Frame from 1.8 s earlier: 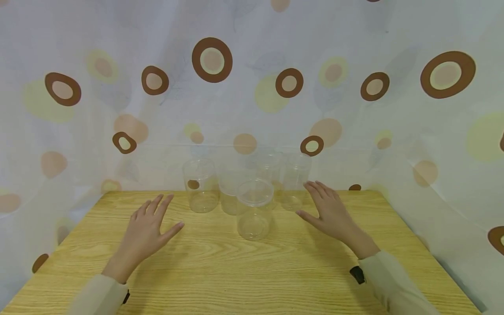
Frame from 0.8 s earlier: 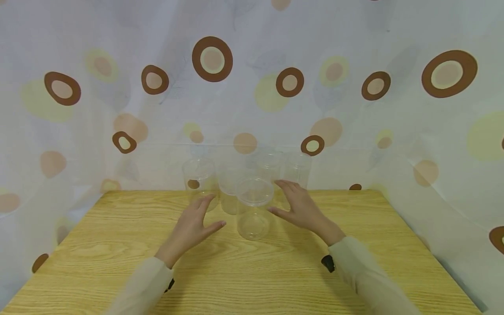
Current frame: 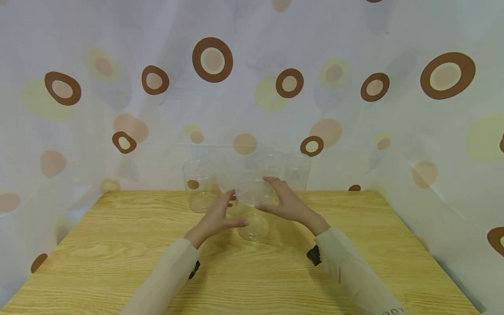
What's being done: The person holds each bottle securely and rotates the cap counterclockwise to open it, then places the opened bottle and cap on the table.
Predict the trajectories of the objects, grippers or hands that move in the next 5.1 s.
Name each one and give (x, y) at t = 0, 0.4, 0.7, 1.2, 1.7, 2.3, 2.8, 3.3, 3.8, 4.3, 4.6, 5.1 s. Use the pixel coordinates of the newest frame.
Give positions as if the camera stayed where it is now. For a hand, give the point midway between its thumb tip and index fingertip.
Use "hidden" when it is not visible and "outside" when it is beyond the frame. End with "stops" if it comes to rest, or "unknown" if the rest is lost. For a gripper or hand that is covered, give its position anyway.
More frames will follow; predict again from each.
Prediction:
clear plastic jar: (254, 214) (254, 213) (254, 213) (255, 215) (255, 218) (254, 222) stops
left hand: (250, 203) (252, 202) (253, 203) (254, 203) (254, 207) (252, 209) (252, 209) (253, 209) (255, 210) (254, 213) stops

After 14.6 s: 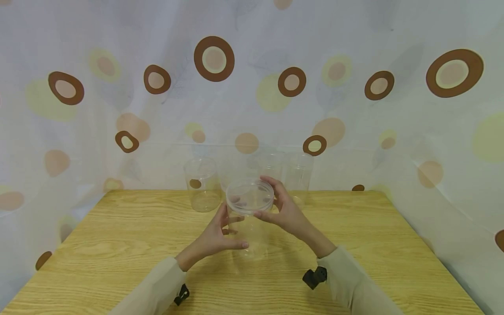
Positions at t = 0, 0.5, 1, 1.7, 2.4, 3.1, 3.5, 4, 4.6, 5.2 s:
clear plastic jar: (249, 227) (250, 232) (248, 229) (248, 231) (250, 235) (247, 230) (247, 233) (247, 234) (229, 226) (182, 214)
clear round plastic lid: (250, 196) (253, 199) (248, 197) (251, 199) (253, 201) (249, 198) (250, 199) (253, 192) (278, 188) (312, 198)
left hand: (246, 215) (249, 219) (246, 216) (246, 217) (249, 221) (246, 216) (246, 218) (246, 219) (226, 217) (186, 208)
right hand: (263, 193) (265, 194) (265, 192) (262, 196) (265, 195) (262, 194) (262, 195) (267, 186) (289, 185) (321, 192)

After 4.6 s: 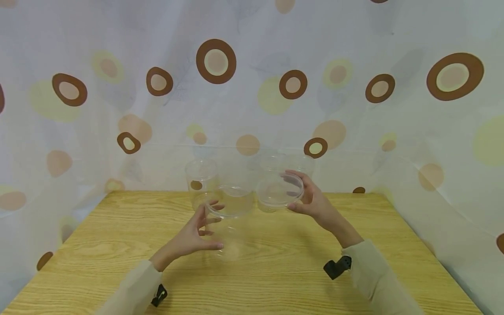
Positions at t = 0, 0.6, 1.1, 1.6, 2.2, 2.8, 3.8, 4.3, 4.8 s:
clear plastic jar: (230, 227) (183, 215) (156, 209) (146, 210) (143, 210) (140, 210) stops
clear round plastic lid: (280, 190) (313, 199) (339, 206) (349, 217) (346, 224) (348, 230) stops
left hand: (226, 219) (187, 209) (161, 205) (150, 206) (146, 208) (142, 209) (126, 195) (135, 183) (170, 183)
right hand: (290, 186) (322, 194) (341, 200) (345, 210) (340, 216) (340, 225) (337, 201) (323, 184) (293, 180)

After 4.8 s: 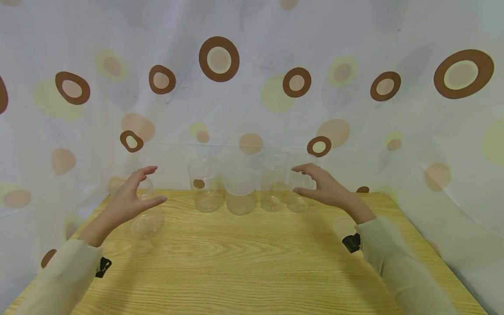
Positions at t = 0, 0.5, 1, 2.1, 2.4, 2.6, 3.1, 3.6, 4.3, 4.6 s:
clear plastic jar with lid: (206, 185) (206, 185) (206, 185) (206, 185) (207, 184) (207, 184) (207, 184) (204, 184) (212, 197) (226, 208)
left hand: (172, 182) (195, 189) (199, 190) (203, 183) (205, 182) (206, 182) (206, 182) (203, 180) (210, 194) (224, 201)
right hand: (296, 179) (265, 181) (248, 176) (225, 168) (223, 168) (222, 169) (222, 168) (221, 166) (227, 177) (238, 185)

